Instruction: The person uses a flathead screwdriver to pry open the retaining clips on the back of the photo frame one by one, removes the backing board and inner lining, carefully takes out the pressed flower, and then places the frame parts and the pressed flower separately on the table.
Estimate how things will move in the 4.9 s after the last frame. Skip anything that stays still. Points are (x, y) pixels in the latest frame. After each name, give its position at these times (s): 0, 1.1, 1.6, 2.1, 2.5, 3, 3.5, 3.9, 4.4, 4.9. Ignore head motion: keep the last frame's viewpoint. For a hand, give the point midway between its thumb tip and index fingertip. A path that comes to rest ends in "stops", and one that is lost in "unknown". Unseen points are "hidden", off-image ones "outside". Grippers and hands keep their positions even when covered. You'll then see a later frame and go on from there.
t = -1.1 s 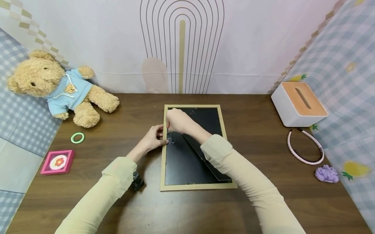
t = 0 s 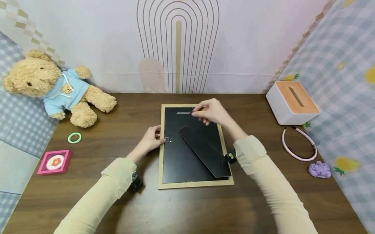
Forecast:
yellow-handled flathead screwdriver: (194, 112) (208, 120) (209, 120) (211, 118) (206, 119) (195, 127) (176, 136) (174, 134) (173, 133) (165, 133)
light wooden photo frame: (193, 144) (191, 163) (190, 165) (189, 161) (193, 153) (196, 147) stops
black backing board with stand: (193, 144) (191, 163) (190, 165) (189, 161) (193, 153) (196, 147) stops
left hand: (164, 133) (167, 121) (163, 126) (151, 138) (150, 149) (156, 149) (157, 138) stops
right hand: (194, 114) (210, 119) (211, 121) (212, 119) (208, 119) (196, 126) (177, 136) (175, 135) (174, 135) (165, 134)

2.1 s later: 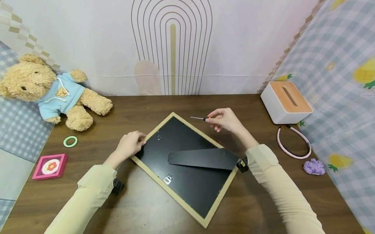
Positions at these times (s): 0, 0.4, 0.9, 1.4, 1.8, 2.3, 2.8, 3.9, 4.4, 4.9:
yellow-handled flathead screwdriver: (207, 119) (202, 120) (191, 128) (173, 137) (170, 135) (170, 134) (161, 134) (158, 138) hidden hidden
light wooden photo frame: (186, 162) (190, 154) (193, 148) (194, 148) (193, 149) (194, 149) (195, 148) stops
black backing board with stand: (186, 162) (190, 154) (193, 148) (194, 148) (193, 149) (194, 149) (195, 148) stops
left hand: (148, 139) (147, 150) (153, 150) (154, 140) stops
right hand: (208, 119) (204, 120) (192, 127) (174, 137) (172, 137) (171, 136) (162, 135) (160, 136) (156, 133) unknown

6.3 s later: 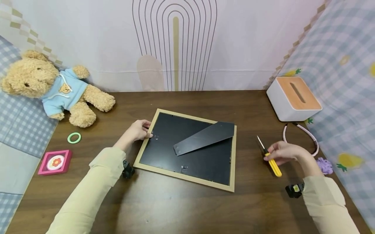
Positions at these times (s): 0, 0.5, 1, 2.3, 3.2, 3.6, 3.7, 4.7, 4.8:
yellow-handled flathead screwdriver: (270, 158) (277, 170) stops
light wooden photo frame: (191, 148) (191, 148) hidden (181, 142) (182, 140) (185, 138) stops
black backing board with stand: (191, 148) (191, 148) hidden (181, 142) (182, 140) (185, 138) stops
right hand: (266, 157) (276, 170) (261, 145) (199, 146) (200, 142) stops

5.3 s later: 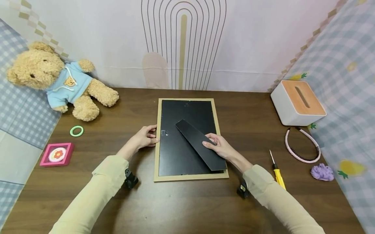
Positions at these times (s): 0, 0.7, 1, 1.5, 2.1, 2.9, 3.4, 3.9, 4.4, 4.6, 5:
black backing board with stand: (189, 137) (190, 136) (190, 136) (189, 135) (189, 135) (185, 136) (185, 135) (184, 135) (188, 132) (193, 128) (213, 118)
right hand: (204, 141) (205, 142) (205, 142) (204, 141) (209, 132) (202, 136) (210, 136) (209, 133) (214, 130) (220, 130) (240, 122)

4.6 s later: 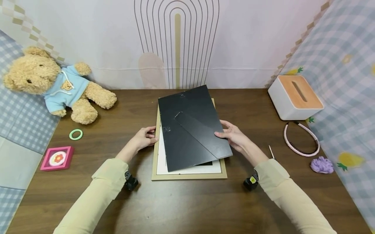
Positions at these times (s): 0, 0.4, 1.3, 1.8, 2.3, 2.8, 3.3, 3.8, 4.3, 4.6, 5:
light wooden photo frame: (187, 137) (188, 137) (179, 141) stops
black backing board with stand: (192, 127) (211, 116) (230, 117) (239, 118) (238, 119) (245, 118) (252, 119) stops
left hand: (159, 133) (160, 133) (153, 137) stops
right hand: (218, 127) (238, 119) unknown

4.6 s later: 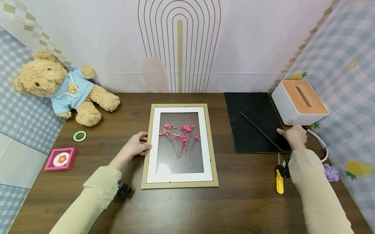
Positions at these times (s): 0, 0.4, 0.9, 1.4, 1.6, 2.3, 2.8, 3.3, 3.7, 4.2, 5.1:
small pink pressed flower sprig: (195, 143) (195, 143) (195, 143) (195, 142) (193, 141) (247, 154) (264, 165) stops
large bushy pink pressed flower sprig: (188, 133) (188, 133) (188, 133) (188, 133) (188, 133) (188, 133) (188, 133) (187, 133) (189, 134) (235, 150) (250, 162)
right hand: (288, 130) (283, 126) (223, 132) (195, 145) (193, 146) (246, 156) (245, 149) (192, 138) (196, 138) (238, 151) (187, 148)

